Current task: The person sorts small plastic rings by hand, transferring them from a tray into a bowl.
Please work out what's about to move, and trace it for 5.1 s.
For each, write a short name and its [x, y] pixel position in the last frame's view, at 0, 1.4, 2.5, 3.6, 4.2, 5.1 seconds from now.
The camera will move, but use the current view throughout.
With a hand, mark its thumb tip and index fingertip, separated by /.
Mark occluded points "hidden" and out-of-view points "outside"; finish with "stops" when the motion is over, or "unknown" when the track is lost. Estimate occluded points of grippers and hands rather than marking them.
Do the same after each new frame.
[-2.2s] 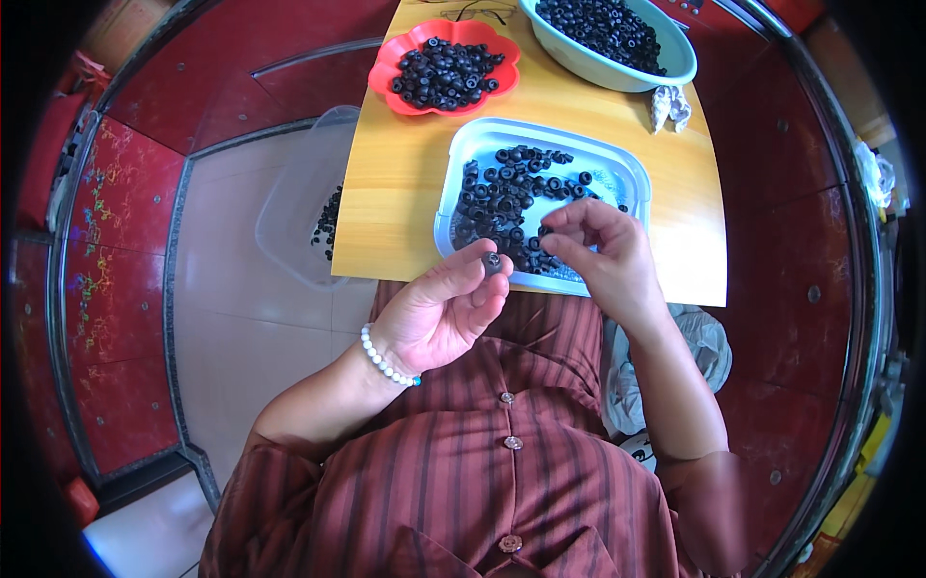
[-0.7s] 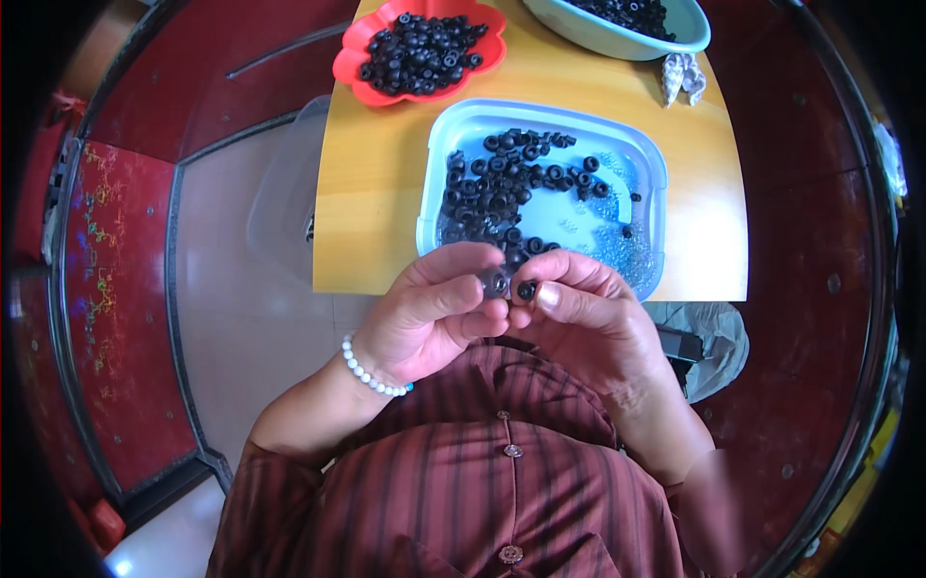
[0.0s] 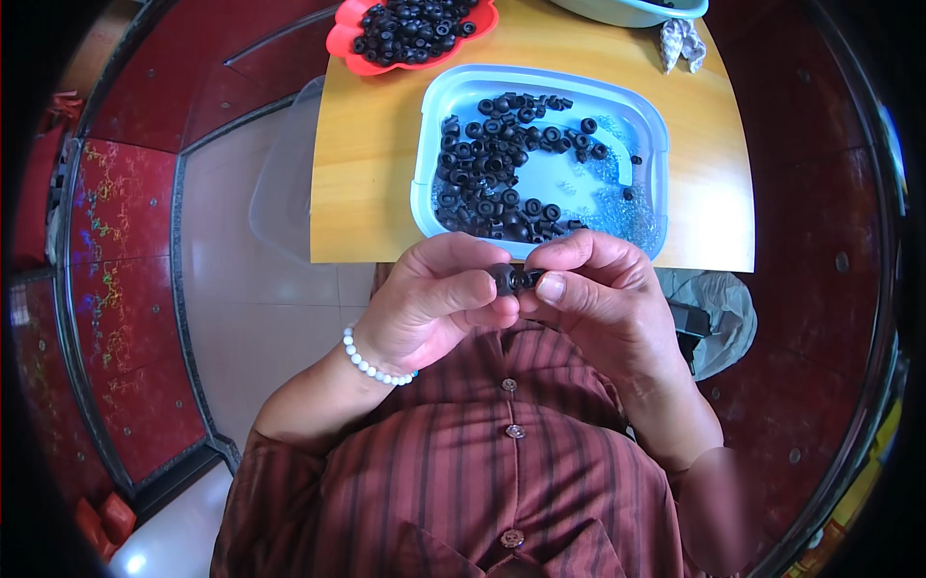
black plastic ring: [502, 279] [506, 424] [514, 428] hidden hidden hidden
small black plastic insert: [531, 277] [526, 426] [536, 421] hidden hidden hidden
black plastic ring: hidden hidden hidden hidden [526, 155] [524, 280]
left hand: [478, 280]/[496, 247] [481, 439]/[511, 404] [525, 440]/[530, 410] [389, 20]/outside [523, 158]/[535, 139] [514, 284]/[526, 251]
right hand: [558, 273]/[549, 255] [540, 431]/[524, 389] [553, 420]/[517, 392] [604, 210]/[605, 191] [583, 186]/[588, 187] [564, 278]/[564, 272]

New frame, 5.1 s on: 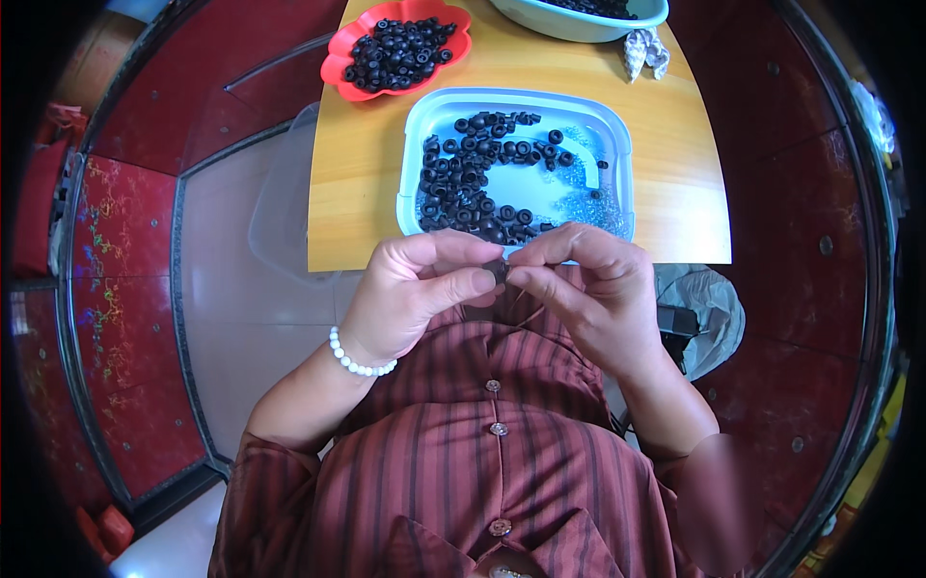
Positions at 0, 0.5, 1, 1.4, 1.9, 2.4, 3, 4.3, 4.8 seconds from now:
black plastic ring: [495, 270] [476, 315] [436, 241] [476, 248] [488, 258] [489, 273] stops
small black plastic insert: hidden hidden hidden [517, 234] [511, 259] [527, 273] [525, 281] [514, 286] [514, 278]
left hand: [486, 274]/[496, 245] [467, 312]/[480, 288] [415, 239]/[432, 216] [451, 249]/[473, 219] [467, 266]/[486, 231] [462, 278]/[488, 239] [469, 280]/[491, 245] [477, 297]/[483, 255] [462, 278]/[489, 239]
right hand: [529, 265]/[529, 260] [492, 322]/[501, 298] [497, 180]/[504, 173] [529, 210]/[519, 218] [526, 254]/[520, 249] [556, 256]/[541, 261] [551, 252]/[533, 275] [537, 276]/[522, 268] [540, 271]/[534, 258]

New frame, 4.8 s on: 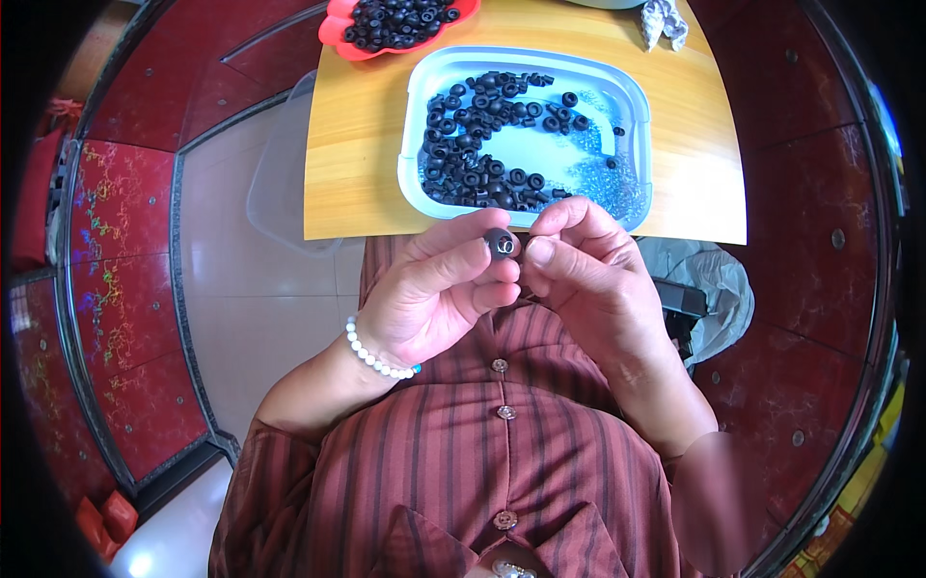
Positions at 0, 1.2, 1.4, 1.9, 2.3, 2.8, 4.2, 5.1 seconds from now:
black plastic ring: [499, 244] [503, 253] [504, 253] [507, 259] [502, 270] [510, 327] hidden hidden
small black plastic insert: [527, 246] [527, 254] [528, 257] [526, 262] [523, 274] hidden hidden hidden
left hand: [468, 244]/[498, 202] [488, 271]/[502, 219] [491, 272]/[501, 220] [499, 276]/[506, 230] [494, 288]/[502, 240] [510, 350]/[521, 307] [519, 118]/[516, 108] [480, 207]/[502, 171]
right hand: [555, 238]/[548, 224] [560, 235]/[548, 235] [560, 242]/[550, 239] [555, 251]/[548, 245] [543, 266]/[507, 253] [539, 316]/[507, 299] [581, 191]/[586, 192] [581, 158]/[571, 148]

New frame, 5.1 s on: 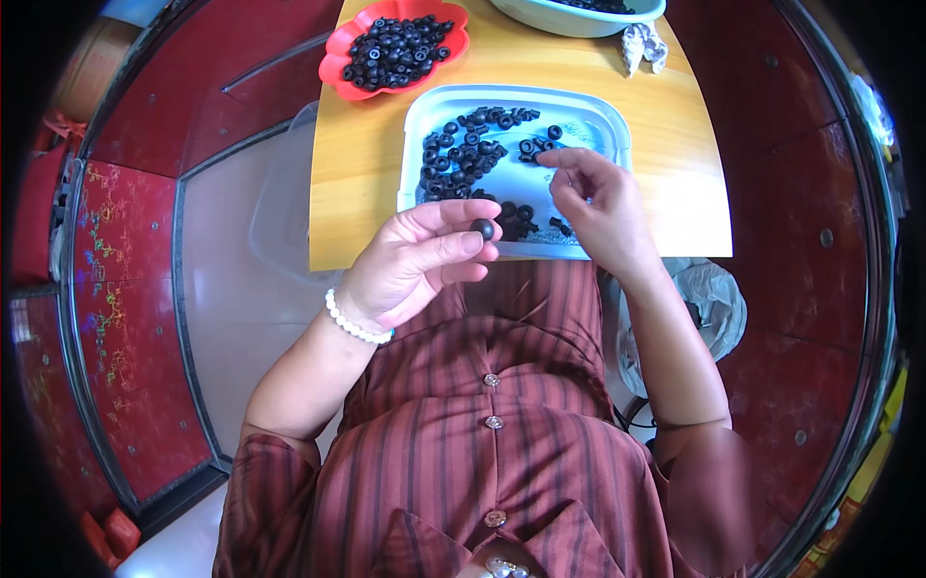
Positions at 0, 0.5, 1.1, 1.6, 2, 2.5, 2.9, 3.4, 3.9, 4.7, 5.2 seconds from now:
black plastic ring: [482, 228] [484, 254] [500, 304] [451, 233] [460, 245] [482, 265] [483, 274] [482, 283] [490, 282] [484, 280] [489, 288]
small black plastic insert: hidden hidden hidden hidden hidden [502, 267] [497, 281] [499, 283] [511, 286] [507, 290] [509, 294]
small metal spring: hidden [522, 262] [480, 244] [452, 232] [463, 242] [487, 264] hidden hidden hidden hidden hidden
left hand: [472, 240]/[492, 206] [465, 264]/[483, 226] [485, 303]/[509, 284] [421, 226]/[458, 212] [430, 231]/[469, 223] [449, 253]/[491, 240] [454, 258]/[494, 249] [471, 285]/[489, 251] [487, 298]/[501, 254] [474, 292]/[499, 254] [482, 302]/[501, 261]
right hand: [565, 188]/[555, 179] [536, 262]/[536, 250] [512, 319]/[525, 286] [542, 160]/[540, 156] [540, 170]/[537, 169] [529, 253]/[518, 245] [523, 266]/[512, 261] [522, 275]/[513, 269] [529, 275]/[507, 266] [532, 280]/[517, 285] [530, 286]/[517, 290]

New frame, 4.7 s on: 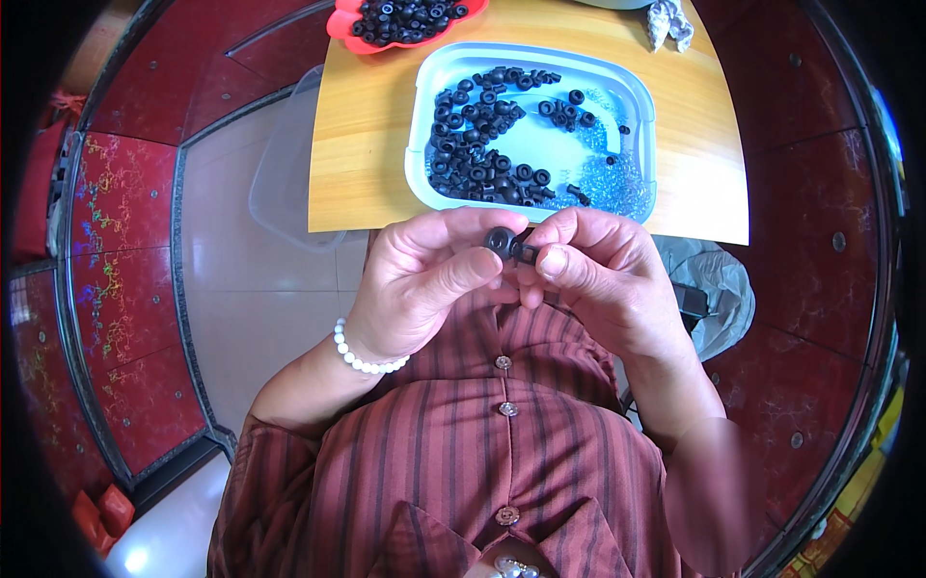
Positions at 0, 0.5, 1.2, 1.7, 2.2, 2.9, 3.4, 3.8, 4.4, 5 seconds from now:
black plastic ring: [501, 243] [505, 252] [510, 295] [444, 76] hidden hidden hidden hidden hidden hidden
small black plastic insert: [527, 254] [528, 259] [529, 297] hidden hidden hidden hidden hidden hidden hidden
black plastic ring: hidden hidden hidden hidden hidden [480, 96] [492, 190] [518, 202] [522, 260] [488, 212]
small metal spring: hidden hidden hidden hidden hidden hidden hidden [529, 215] [508, 213] [490, 212]
left hand: [490, 255]/[518, 215] [497, 267]/[520, 223] [521, 317]/[536, 267] [446, 85]/[451, 60] [463, 26]/[473, 5] [492, 111]/[498, 87] [474, 189]/[495, 167] [496, 199]/[517, 177] [507, 256]/[527, 234] [466, 213]/[494, 183]
right hand: [555, 244]/[537, 251] [553, 251]/[536, 255] [549, 287]/[511, 275] [573, 195]/[561, 184] [588, 185]/[587, 172] [601, 167]/[590, 158] [591, 149]/[590, 146] [556, 212]/[554, 208] [538, 257]/[549, 251] [578, 173]/[577, 168]

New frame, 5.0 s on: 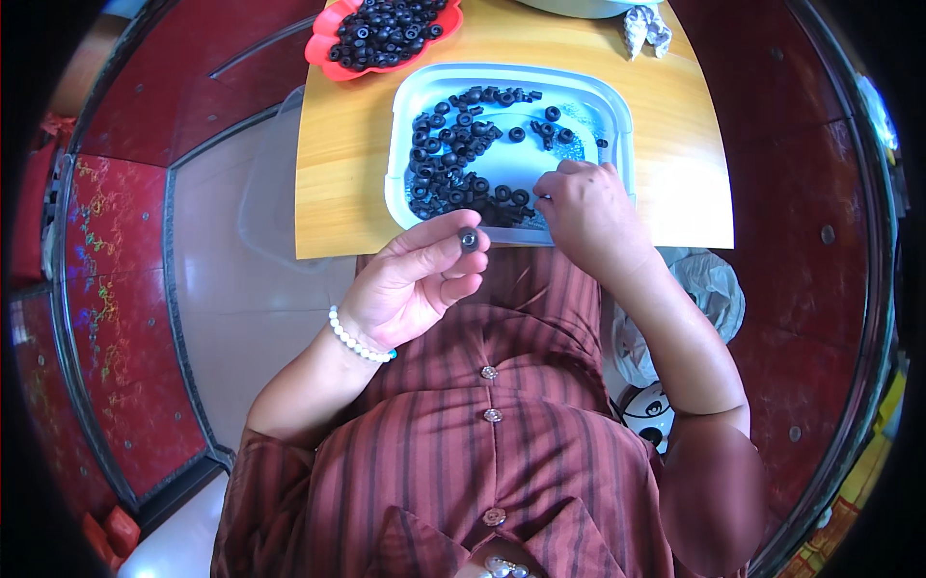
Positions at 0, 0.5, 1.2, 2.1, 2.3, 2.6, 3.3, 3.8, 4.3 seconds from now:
black plastic ring: [467, 238] [481, 242] [416, 202] [417, 197] [425, 201] [461, 195] [479, 213] [479, 253] [484, 278]
small black plastic insert: hidden hidden hidden hidden hidden [493, 175] [504, 209] [506, 254] [509, 283]
small metal spring: [469, 238] [484, 240] [416, 199] [419, 195] [428, 198] [464, 192] [484, 213] hidden hidden
left hand: [445, 241]/[472, 209] [463, 250]/[487, 209] [394, 208]/[418, 174] [398, 205]/[418, 169] [406, 210]/[426, 173] [441, 208]/[460, 167] [460, 230]/[476, 183] [469, 270]/[481, 219] [480, 297]/[483, 251]
right hand: [557, 191]/[556, 186] [555, 195]/[544, 193] [563, 190]/[561, 189] [530, 210]/[532, 204] [529, 208]/[531, 201] [515, 163]/[501, 163] [537, 195]/[513, 192] [539, 244]/[519, 229] [540, 279]/[524, 260]

